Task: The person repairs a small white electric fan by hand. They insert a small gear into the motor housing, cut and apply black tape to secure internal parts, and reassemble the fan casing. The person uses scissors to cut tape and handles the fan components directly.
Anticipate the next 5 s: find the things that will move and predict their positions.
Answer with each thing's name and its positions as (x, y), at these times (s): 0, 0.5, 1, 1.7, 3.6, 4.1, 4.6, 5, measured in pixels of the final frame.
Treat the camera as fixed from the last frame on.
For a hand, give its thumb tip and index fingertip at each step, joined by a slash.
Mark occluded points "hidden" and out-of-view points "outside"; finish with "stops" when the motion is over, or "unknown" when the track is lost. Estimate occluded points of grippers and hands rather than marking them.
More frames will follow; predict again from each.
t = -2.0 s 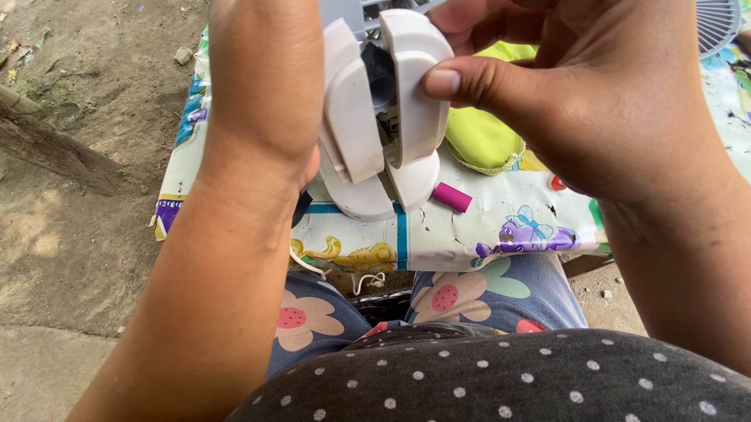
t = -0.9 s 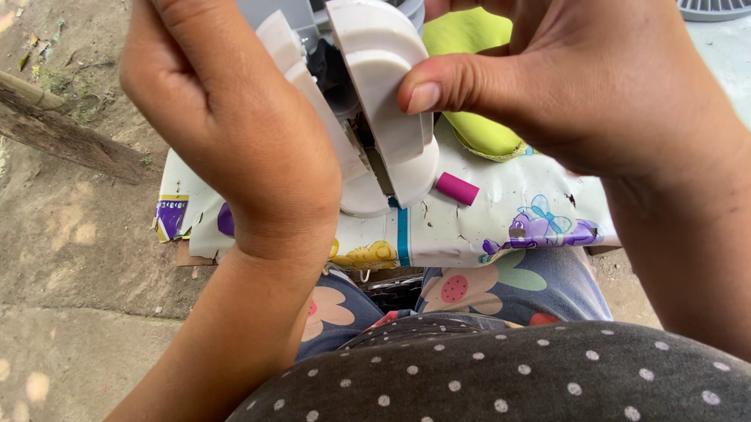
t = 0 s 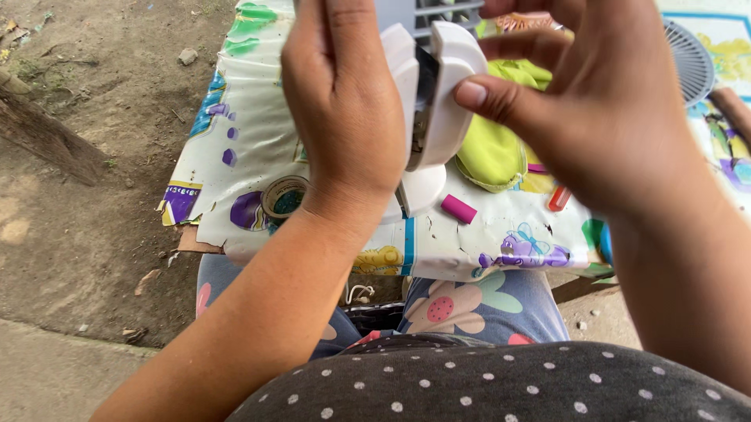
small white electric fan: (420, 100) (394, 95) (424, 44) (424, 44) (437, 48) (391, 36) (349, 30) (403, 40)
left hand: outside/(378, 46) outside/(372, 27) (247, 34)/outside (314, 44)/(318, 15) outside/(309, 8) outside outside outside
right hand: (435, 107)/outside (436, 117)/(507, 29) (528, 43)/outside (541, 51)/outside (537, 22)/outside outside unknown

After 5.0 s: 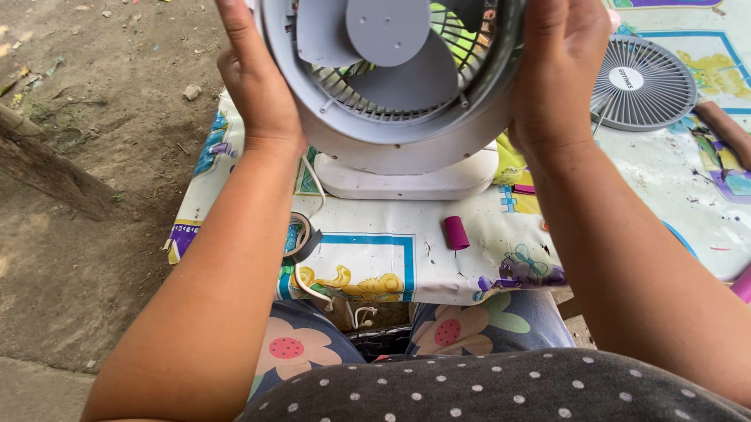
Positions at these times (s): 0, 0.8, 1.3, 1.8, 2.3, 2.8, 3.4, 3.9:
small white electric fan: (397, 76) (422, 77) (421, 74) (417, 73) (418, 75) (424, 82) (432, 79) (409, 84)
left hand: (218, 1)/(289, 24) (243, 20)/(304, 38) (242, 13)/(306, 45) (247, 13)/outside (249, 24)/(304, 5) (238, 30)/(295, 10) (251, 18)/(306, 10) (213, 62)/(276, 48)
right hand: outside/(517, 4) outside/(562, 3) outside/(563, 5) (514, 16)/outside (511, 26)/outside (542, 26)/outside (569, 56)/outside (538, 104)/outside

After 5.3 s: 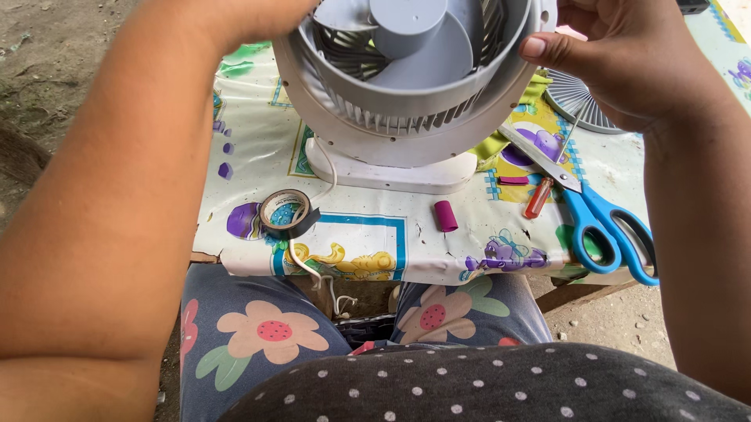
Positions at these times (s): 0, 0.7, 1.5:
left hand: (305, 3)/(290, 6) outside outside/(271, 41)
right hand: (526, 55)/outside (557, 8)/outside outside

